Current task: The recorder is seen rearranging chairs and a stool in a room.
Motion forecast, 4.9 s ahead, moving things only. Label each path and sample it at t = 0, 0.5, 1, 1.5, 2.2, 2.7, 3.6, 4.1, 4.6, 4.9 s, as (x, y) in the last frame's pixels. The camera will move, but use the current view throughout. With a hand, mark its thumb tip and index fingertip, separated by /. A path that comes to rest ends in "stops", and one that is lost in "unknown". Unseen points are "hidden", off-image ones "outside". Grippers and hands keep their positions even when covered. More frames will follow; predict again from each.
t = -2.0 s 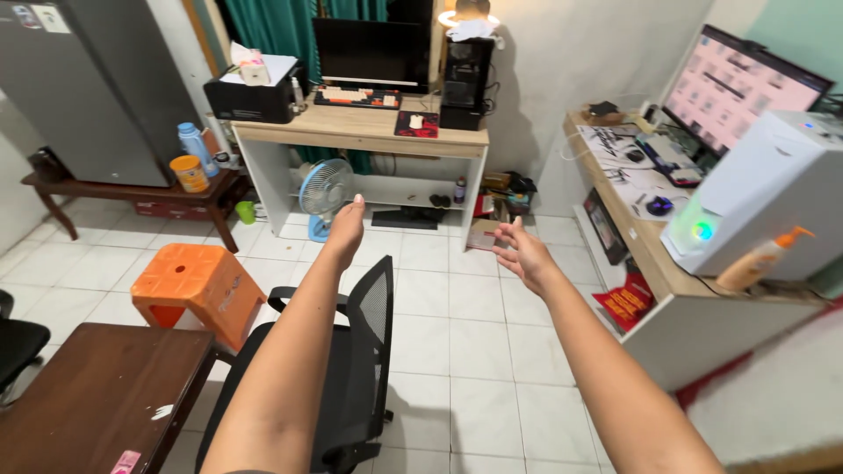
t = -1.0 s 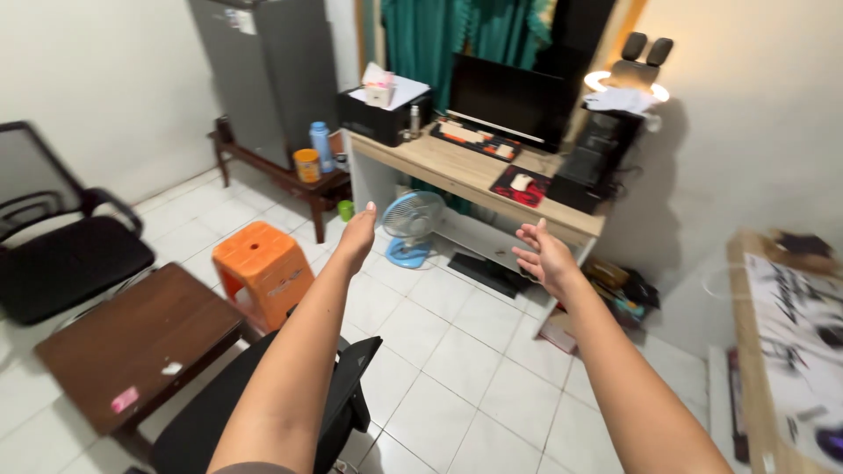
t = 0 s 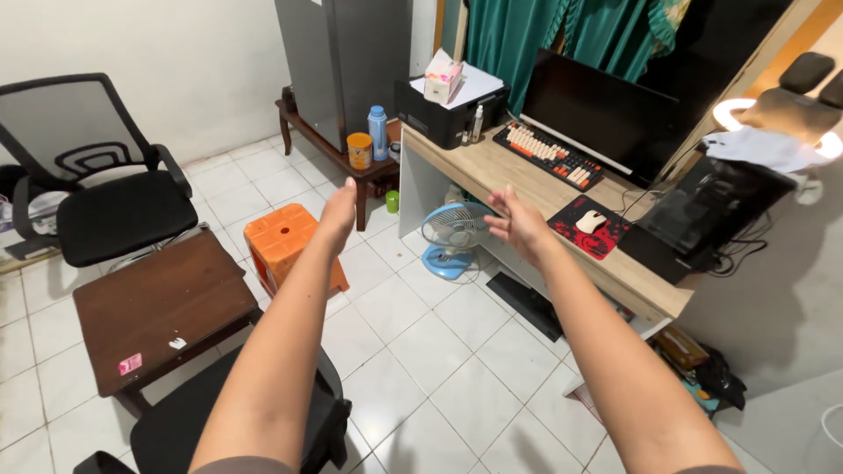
left hand: (351, 178)/(366, 192) (350, 164)/(356, 181) (328, 170)/(332, 183) (285, 151)/(289, 166) (272, 126)/(272, 141) (282, 107)/(280, 125) (233, 66)/(233, 83) (218, 39)/(218, 57) (197, 47)/(199, 65) (175, 42)/(178, 60)
right hand: (510, 188)/(490, 194) (490, 147)/(475, 158) (446, 127)/(432, 140) (404, 106)/(394, 120) (367, 86)/(360, 100) (357, 68)/(351, 82) (314, 38)/(311, 52) (286, 17)/(283, 32) (263, 20)/(262, 36) (240, 15)/(243, 30)

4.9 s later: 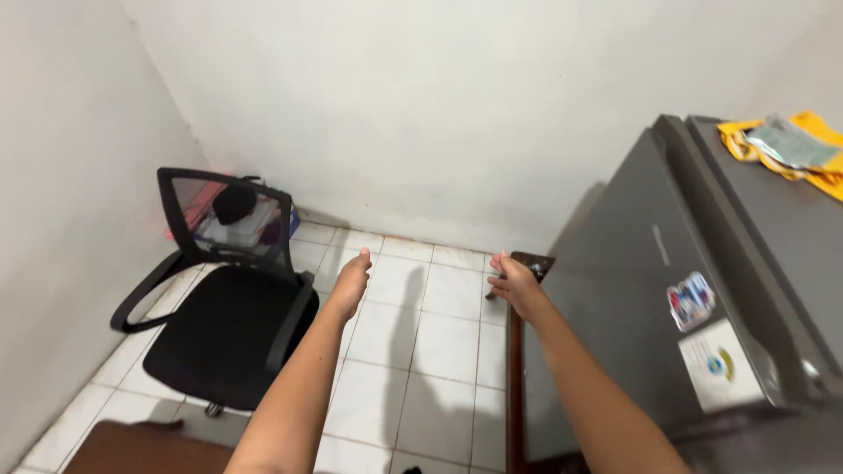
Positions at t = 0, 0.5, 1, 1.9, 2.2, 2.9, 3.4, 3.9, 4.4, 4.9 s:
left hand: (365, 250)/(367, 257) (344, 180)/(347, 192) (353, 129)/(353, 142) (228, 93)/(241, 110) (178, 125)/(180, 147) (214, 248)/(227, 253) (316, 301)/(310, 319) (402, 315)/(388, 345) (467, 289)/(449, 310) (507, 288)/(490, 308)
right hand: (503, 252)/(497, 258) (463, 179)/(460, 188) (462, 118)/(457, 129) (333, 54)/(328, 70) (277, 67)/(273, 85) (213, 132)/(209, 157) (245, 162)/(241, 190) (298, 191)/(296, 222) (322, 196)/(322, 228) (342, 209)/(345, 238)

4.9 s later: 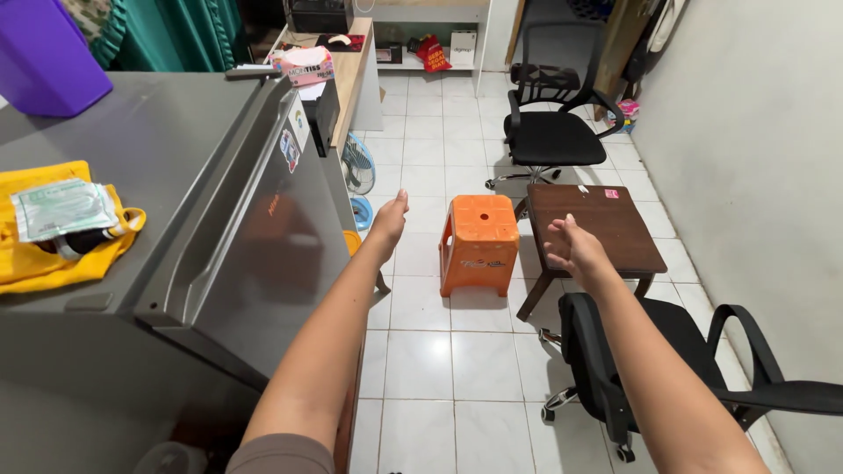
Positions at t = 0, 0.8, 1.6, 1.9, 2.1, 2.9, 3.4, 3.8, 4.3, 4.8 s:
left hand: (404, 191)/(411, 209) (468, 186)/(472, 205) (601, 251)/(595, 266) (644, 278)/(639, 290) (666, 293)/(660, 303) (619, 272)/(616, 287) (552, 237)/(552, 252) (494, 216)/(496, 229) (425, 197)/(430, 212) (376, 192)/(385, 210)
right hand: (568, 217)/(552, 223) (625, 238)/(608, 242) (777, 378)/(745, 371) (824, 437)/(788, 424) outside/(815, 452) (794, 412)/(762, 404) (715, 336)/(689, 333) (649, 284)/(628, 284) (568, 234)/(552, 239) (515, 214)/(502, 220)

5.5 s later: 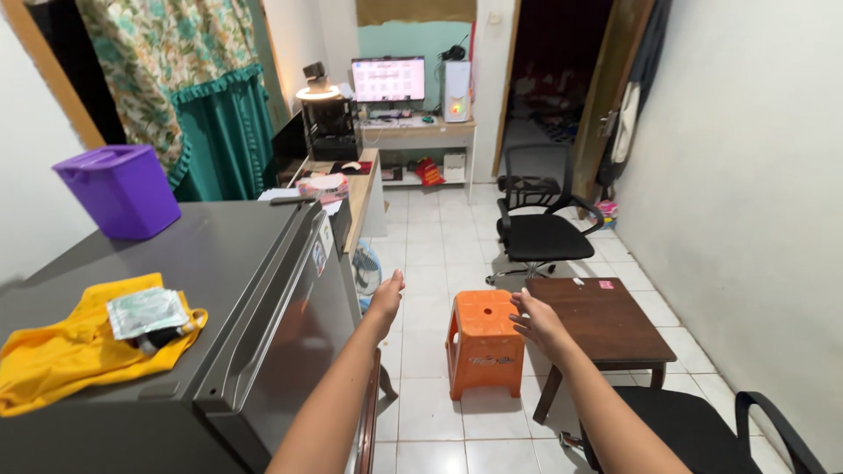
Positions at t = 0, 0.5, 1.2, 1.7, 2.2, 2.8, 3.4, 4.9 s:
left hand: (399, 271)/(407, 283) (443, 254)/(446, 262) (517, 259)/(522, 274) (597, 292)/(601, 308) (671, 341)/(671, 353) (629, 348)/(629, 365) (542, 332)/(544, 350) (565, 326)/(569, 335)
right hand: (524, 291)/(512, 297) (574, 291)/(560, 295) (652, 327)/(636, 329) (755, 398)/(730, 396) outside (810, 470)/(782, 469) (679, 398)/(663, 402) (715, 400)/(697, 401)

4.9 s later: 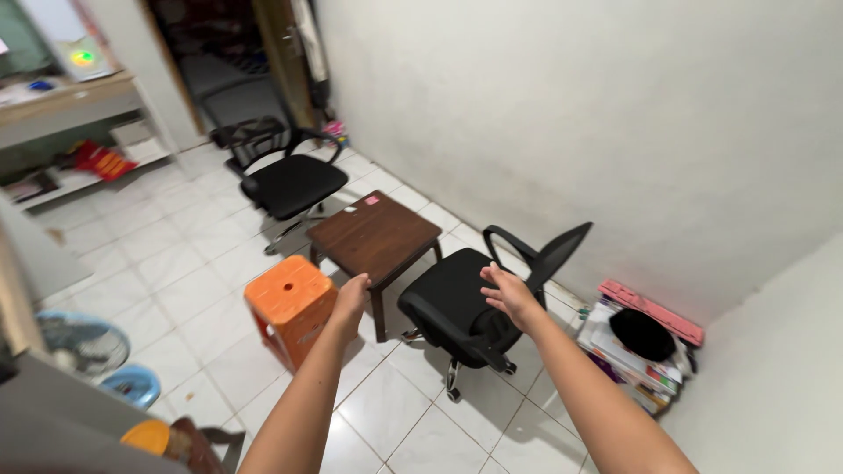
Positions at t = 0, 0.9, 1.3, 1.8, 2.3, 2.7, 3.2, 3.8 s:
left hand: (364, 274)/(371, 278) (410, 235)/(416, 243) (384, 242)/(390, 247) (326, 268)/(327, 269) (260, 261)/(263, 264) (190, 276)/(200, 279) (126, 254)/(136, 260) (88, 220)/(93, 226)
right hand: (495, 264)/(483, 271) (559, 232)/(540, 239) (526, 217)/(510, 225) (466, 219)/(452, 229) (394, 199)/(384, 211) (323, 203)/(317, 215) (252, 172)/(248, 186) (196, 157)/(195, 173)

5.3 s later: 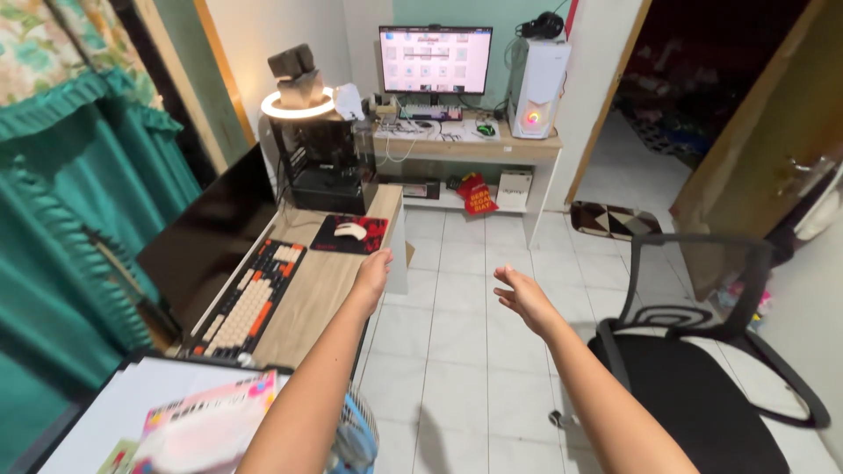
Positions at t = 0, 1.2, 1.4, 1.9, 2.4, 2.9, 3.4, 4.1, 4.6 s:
left hand: (387, 251)/(392, 250) (484, 172)/(488, 177) (523, 165)/(528, 172) (624, 161)/(628, 171) (704, 183)/(707, 196) (759, 205)/(764, 222) (807, 236)/(812, 256) (810, 299)/(813, 326) (759, 286)/(760, 309)
right hand: (508, 266)/(496, 272) (579, 200)/(575, 210) (619, 194)/(613, 206) (725, 212)/(713, 223) (774, 260)/(766, 275) (761, 291)/(755, 307) (769, 344)/(765, 356) (630, 322)/(634, 348) (567, 278)/(565, 307)

